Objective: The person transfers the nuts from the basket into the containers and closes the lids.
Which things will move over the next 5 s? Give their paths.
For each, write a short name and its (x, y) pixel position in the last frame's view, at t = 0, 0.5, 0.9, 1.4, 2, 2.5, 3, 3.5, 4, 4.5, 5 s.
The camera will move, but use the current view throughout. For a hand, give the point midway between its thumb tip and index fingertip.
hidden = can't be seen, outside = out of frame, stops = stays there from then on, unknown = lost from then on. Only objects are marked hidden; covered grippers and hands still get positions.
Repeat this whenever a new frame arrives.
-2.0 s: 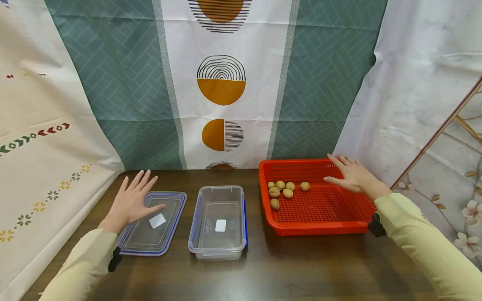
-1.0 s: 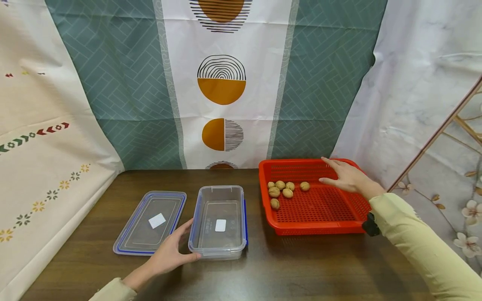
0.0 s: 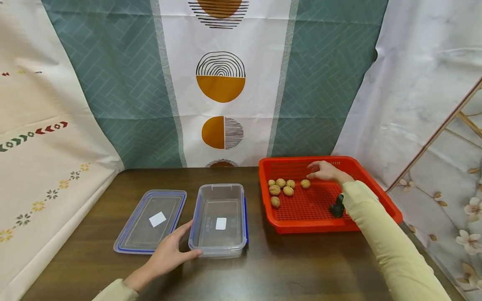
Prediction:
walnut: (305, 184) (305, 184) (305, 184) (304, 185) (292, 169) (252, 195) (219, 225) (209, 236) (203, 241) stops
right hand: (305, 173) (303, 180) (304, 184) (302, 185) (289, 171) (249, 197) (217, 228) (207, 239) (202, 244) (202, 238) (225, 207)

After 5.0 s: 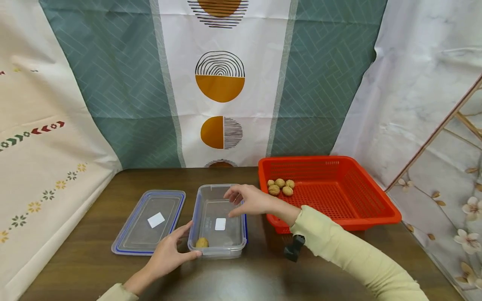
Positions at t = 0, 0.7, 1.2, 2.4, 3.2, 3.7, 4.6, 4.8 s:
walnut: (290, 183) (290, 183) (290, 183) (290, 185) (280, 174) (250, 189) (214, 227) (210, 228)
right hand: (225, 208) (275, 162) (281, 173) (288, 184) (278, 174) (248, 190) (211, 228) (207, 230)

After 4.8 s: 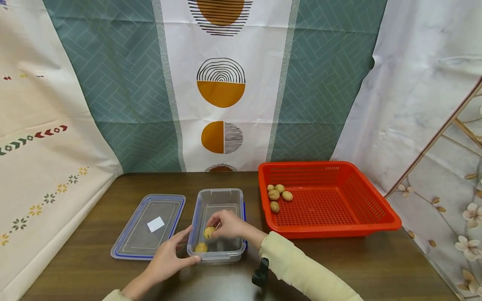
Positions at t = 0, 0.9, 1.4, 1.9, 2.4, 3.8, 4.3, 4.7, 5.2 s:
walnut: (287, 196) (287, 196) (287, 196) (287, 196) (287, 196) (287, 195) (285, 184) (276, 180) (246, 203)
right hand: (207, 235) (201, 239) (203, 222) (242, 180) (276, 174) (286, 196) (285, 185) (274, 183) (243, 205)

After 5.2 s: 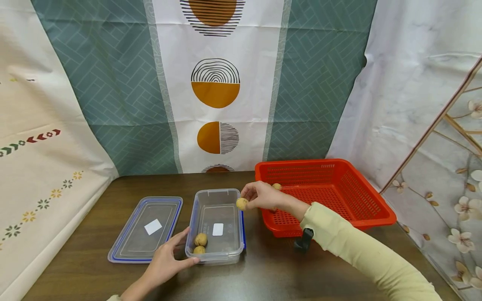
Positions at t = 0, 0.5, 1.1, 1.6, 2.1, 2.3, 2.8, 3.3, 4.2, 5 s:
walnut: (242, 203) (217, 235) (210, 247) (211, 249) stops
walnut: (276, 186) (276, 186) (276, 186) (276, 186) (276, 186) (276, 186) (276, 186) (276, 186) (278, 184) (251, 183)
right hand: (240, 205) (216, 238) (210, 248) (211, 250) (211, 225) (225, 200) (267, 170) (274, 183) (277, 183) (249, 184)

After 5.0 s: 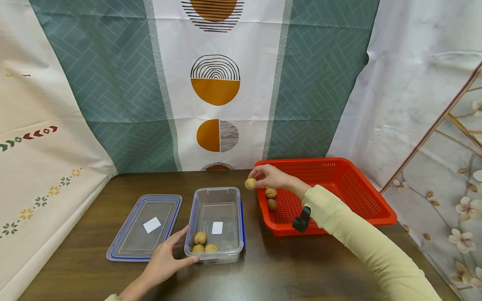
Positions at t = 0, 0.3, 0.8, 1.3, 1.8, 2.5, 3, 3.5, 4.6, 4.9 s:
walnut: (251, 183) (235, 198) (216, 227) (213, 237) stops
walnut: (270, 193) (270, 193) (270, 193) (270, 193) (270, 193) (270, 193) (271, 191) (273, 189) (217, 211) (207, 220)
right hand: (249, 184) (233, 198) (215, 229) (211, 238) (217, 209) (268, 176) (271, 190) (272, 188) (215, 212) (205, 220)

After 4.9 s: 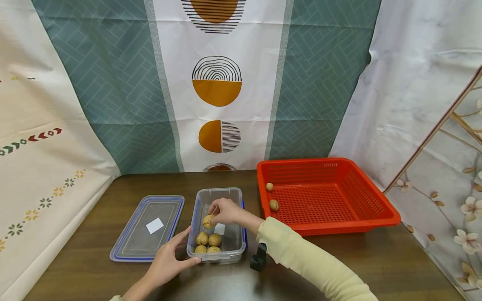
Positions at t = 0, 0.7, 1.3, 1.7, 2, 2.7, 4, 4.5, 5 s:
walnut: (273, 205) (273, 205) (273, 205) (273, 205) (273, 205) (273, 205) (275, 199) (269, 181) (237, 203)
right hand: (207, 222) (202, 224) (202, 222) (211, 198) (237, 176) (269, 184) (272, 199) (265, 182) (234, 203)

